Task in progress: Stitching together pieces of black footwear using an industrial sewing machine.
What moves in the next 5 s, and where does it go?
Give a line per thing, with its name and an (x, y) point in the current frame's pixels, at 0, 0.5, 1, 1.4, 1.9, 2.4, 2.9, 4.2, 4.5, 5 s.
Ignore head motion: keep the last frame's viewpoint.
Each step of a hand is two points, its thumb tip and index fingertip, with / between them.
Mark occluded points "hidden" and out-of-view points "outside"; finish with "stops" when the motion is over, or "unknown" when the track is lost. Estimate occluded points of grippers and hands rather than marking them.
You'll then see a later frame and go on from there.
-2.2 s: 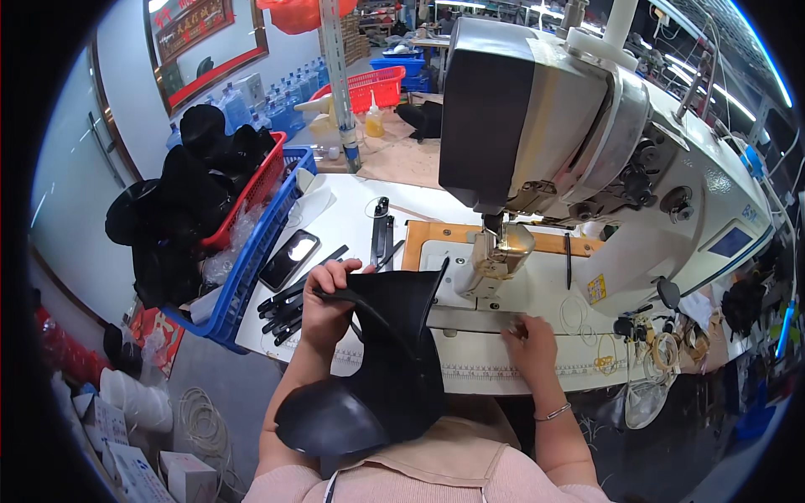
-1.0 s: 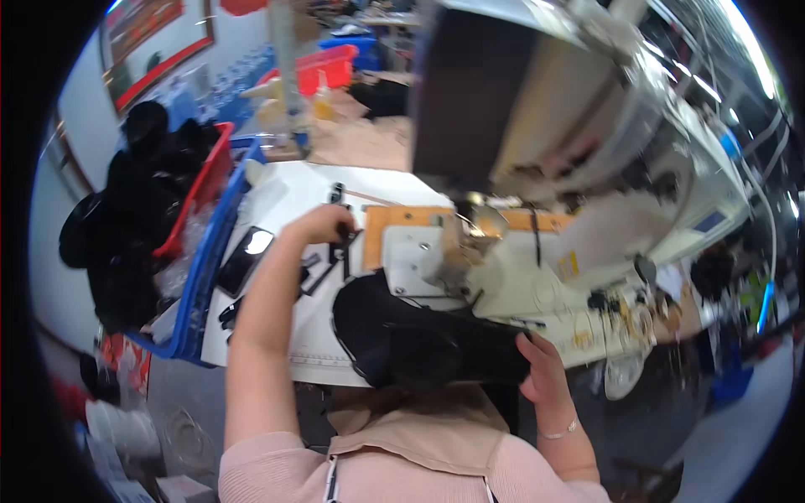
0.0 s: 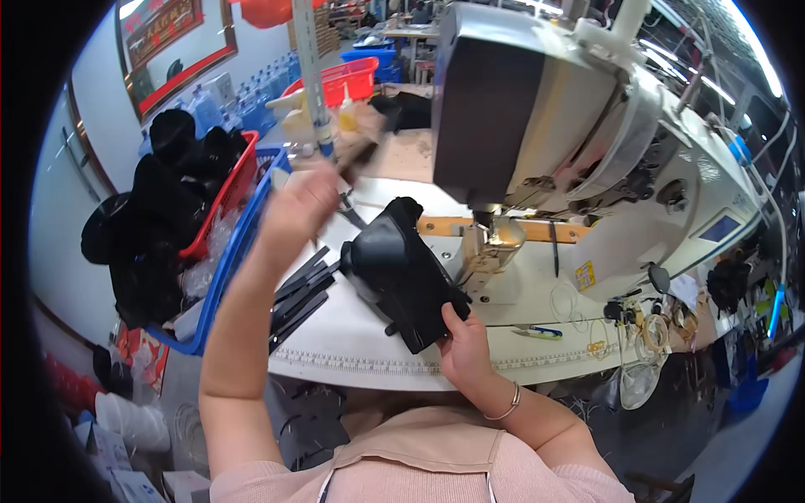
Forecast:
black leather boot upper: (402, 274) (388, 297) (387, 297) (386, 297) (414, 286) (440, 264) (440, 258) (456, 272) stops
black strap with buckle: (360, 157) (418, 335) (422, 340) (422, 342) (446, 336) (450, 252) (454, 244) hidden hidden hidden
left hand: (333, 181)/(342, 191) (401, 342)/(402, 340) (413, 341)/(406, 343) (414, 342)/(406, 345) (394, 243)/(391, 236) unknown
right hand: (445, 304)/(440, 293) (434, 345)/(425, 330) (432, 351)/(422, 337) (430, 353)/(421, 340) (459, 307)/(460, 311) (475, 256)/(466, 264) (480, 252)/(469, 264) (484, 252)/(470, 269) (479, 270)/(468, 266) (479, 270)/(467, 267)

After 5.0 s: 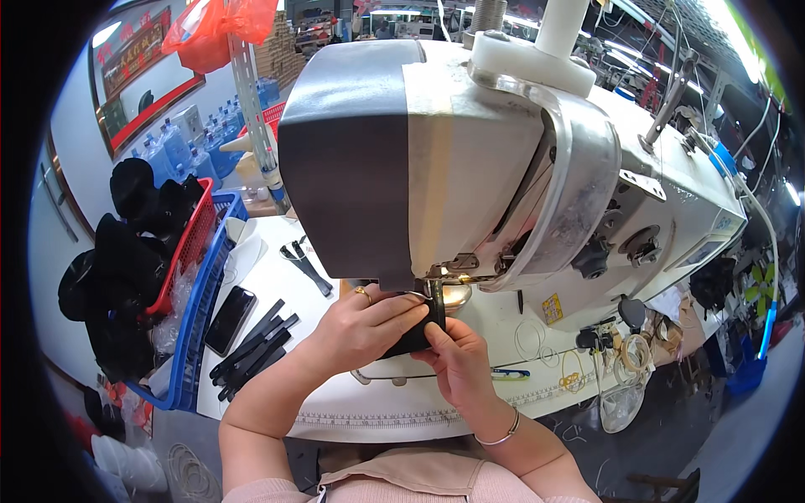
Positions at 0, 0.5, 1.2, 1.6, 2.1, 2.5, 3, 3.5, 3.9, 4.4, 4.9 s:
black leather boot upper: (413, 329) (416, 331) (413, 330) (423, 322) (425, 323) (424, 320) (425, 320) (420, 318) (420, 317) (421, 313) (425, 308)
left hand: (399, 328)/(423, 309) (399, 329)/(424, 307) (398, 326)/(421, 304) (414, 339)/(426, 307) (399, 338)/(424, 305) (399, 331)/(423, 305) (401, 328)/(423, 305) (399, 327)/(422, 301) (398, 329)/(421, 303) (402, 322)/(416, 301) (403, 315)/(414, 300)
right hand: (432, 324)/(420, 321) (434, 325)/(423, 322) (433, 319)/(422, 320) (457, 326)/(459, 308) (450, 333)/(443, 307) (448, 330)/(440, 305) (446, 325)/(444, 315) (444, 331)/(439, 317) (445, 327)/(440, 320) (446, 320)/(441, 310) (497, 333)/(495, 323)

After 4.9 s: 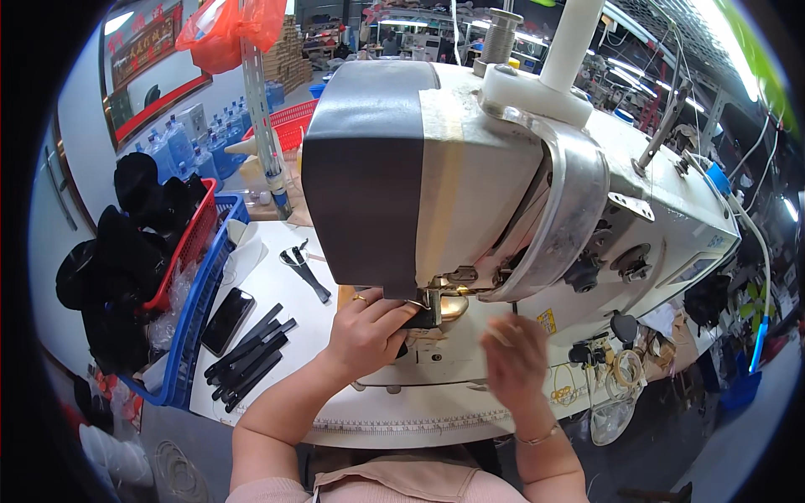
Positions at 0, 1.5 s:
right hand: (490, 344)/(489, 334) (605, 333)/(619, 320)

